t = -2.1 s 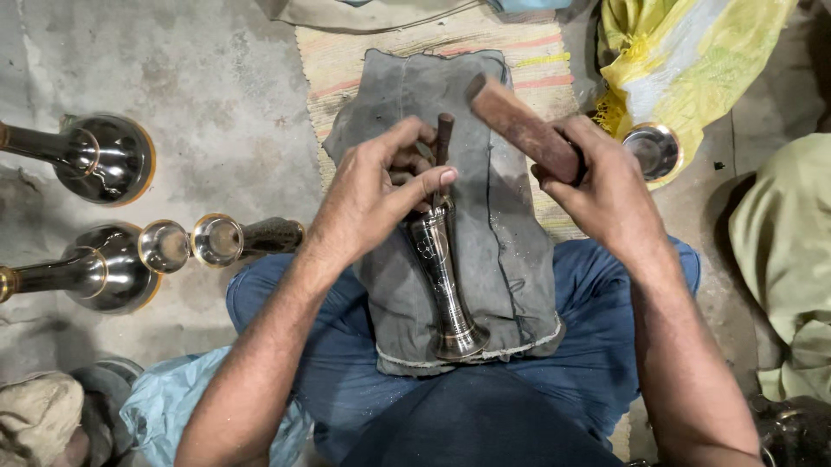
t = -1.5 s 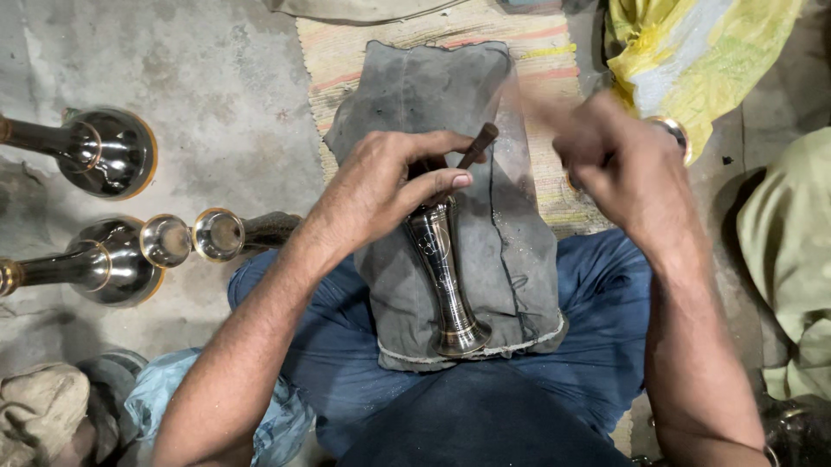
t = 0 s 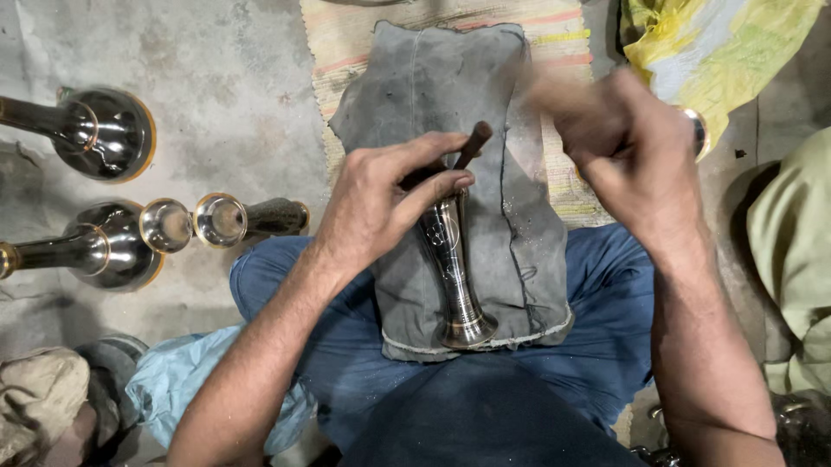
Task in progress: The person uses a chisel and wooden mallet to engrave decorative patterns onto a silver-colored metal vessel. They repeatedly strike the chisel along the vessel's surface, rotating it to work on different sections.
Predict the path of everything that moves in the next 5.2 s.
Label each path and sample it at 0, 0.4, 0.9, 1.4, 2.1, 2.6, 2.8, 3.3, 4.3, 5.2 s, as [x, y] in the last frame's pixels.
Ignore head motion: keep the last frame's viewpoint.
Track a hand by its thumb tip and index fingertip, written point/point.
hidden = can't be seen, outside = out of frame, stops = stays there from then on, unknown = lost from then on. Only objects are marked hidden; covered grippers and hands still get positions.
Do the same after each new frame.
wooden mallet block: [571, 104] [545, 127] [570, 75] [501, 97] [441, 68] [447, 44] [470, 44] [470, 138] [528, 96] [579, 76]
metal chisel: [467, 153] [464, 162] [448, 144] [445, 147] [409, 140] [406, 150] [419, 151] [433, 144] [461, 130] [470, 135]
left hand: [461, 183]/[463, 141] [463, 186]/[462, 144] [441, 172]/[454, 141] [442, 180]/[443, 153] [418, 168]/[414, 146] [417, 176]/[410, 149] [421, 183]/[417, 158] [421, 201]/[425, 177] [462, 161]/[451, 133] [466, 167]/[461, 133]
right hand: [583, 134]/[593, 116] [586, 168]/[602, 129] [552, 126]/[596, 101] [556, 116]/[558, 71] [506, 87]/[503, 51] [501, 102]/[506, 52] [498, 94]/[513, 50] [542, 128]/[535, 91] [542, 158]/[555, 104] [574, 135]/[585, 87]

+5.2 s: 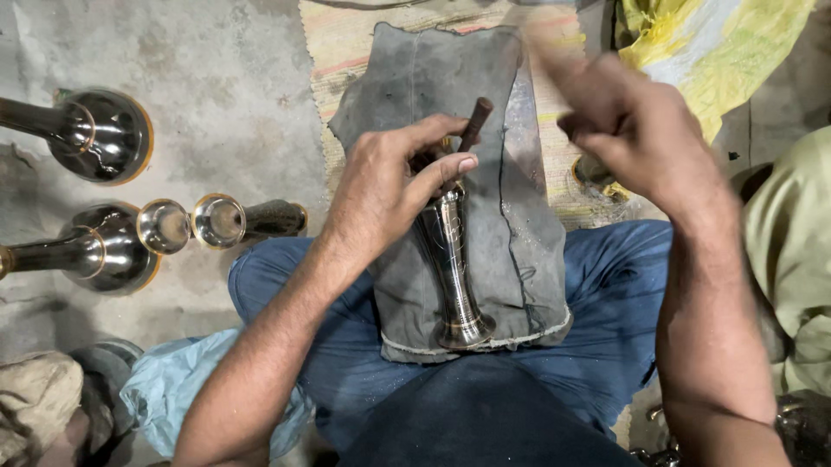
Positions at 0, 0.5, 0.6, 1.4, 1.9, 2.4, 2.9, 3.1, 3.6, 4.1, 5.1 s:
wooden mallet block: [578, 75] [500, 81] [520, 36] [573, 154] [539, 119] [492, 66] [502, 36] [528, 44] [544, 75] [541, 109] [488, 97]
metal chisel: [471, 132] [443, 137] [442, 135] [466, 152] [463, 151] [428, 139] [421, 134] [431, 146] [439, 147] [418, 145] [421, 151]
left hand: [467, 164]/[462, 131] [454, 161]/[434, 136] [452, 163]/[433, 132] [463, 181]/[472, 137] [450, 168]/[466, 139] [432, 166]/[433, 137] [432, 164]/[431, 135] [434, 175]/[431, 142] [428, 180]/[434, 146] [418, 170]/[424, 135] [421, 178]/[428, 143]
right hand: [573, 133]/[584, 86] [547, 106]/[556, 65] [542, 108]/[557, 64] [581, 168]/[598, 147] [581, 138]/[582, 117] [530, 99]/[531, 49] [525, 94]/[531, 56] [528, 103]/[534, 58] [569, 124]/[581, 92] [571, 133]/[584, 93] [538, 114]/[546, 70]

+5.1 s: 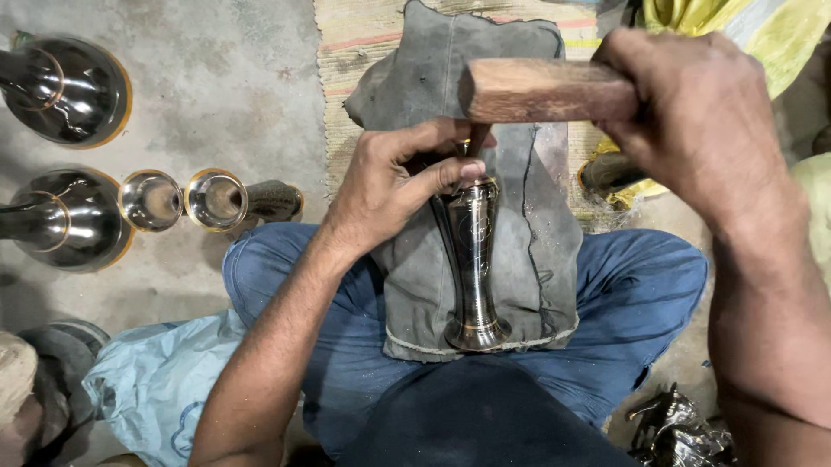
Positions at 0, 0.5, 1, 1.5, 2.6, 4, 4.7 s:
wooden mallet block: [551, 91] [510, 44] [521, 23] [528, 112] [507, 145] [608, 114] [606, 75]
metal chisel: [475, 143] [446, 127] [447, 133] [451, 169] [426, 165] [553, 129] [534, 140]
left hand: [474, 172]/[482, 135] [456, 160]/[458, 127] [451, 165]/[452, 139] [458, 189]/[464, 160] [455, 185]/[447, 155] [556, 159]/[542, 118] [540, 170]/[524, 132]
right hand: [601, 115]/[624, 69] [563, 89]/[565, 46] [542, 85]/[556, 45] [584, 112]/[602, 67] [497, 219]/[501, 134] [623, 163]/[644, 119] [638, 117]/[662, 69]

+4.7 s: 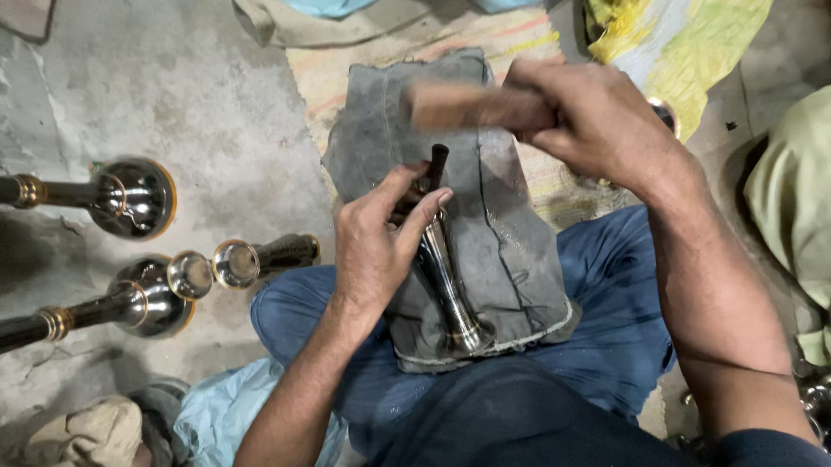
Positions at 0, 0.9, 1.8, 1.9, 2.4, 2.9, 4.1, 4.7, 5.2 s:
wooden mallet block: [480, 106] [526, 152] [518, 137] [543, 91] [470, 110] [465, 112] [535, 145] [510, 135] [499, 132]
metal chisel: [435, 174] [462, 178] [446, 167] [447, 164] [419, 161] [410, 166] [449, 189] [418, 168] [424, 175]
left hand: [445, 197]/[427, 168] [459, 202]/[453, 168] [447, 192]/[444, 158] [443, 193]/[442, 160] [428, 185]/[416, 157] [423, 188]/[410, 164] [443, 216]/[444, 180] [420, 194]/[423, 164] [417, 204]/[425, 175]
right hand: [522, 132]/[522, 91] [556, 184]/[573, 160] [538, 156]/[552, 139] [544, 153]/[560, 116] [511, 136]/[514, 104] [505, 128]/[509, 95] [548, 177]/[554, 150] [514, 156]/[531, 129] [521, 148]/[531, 125]

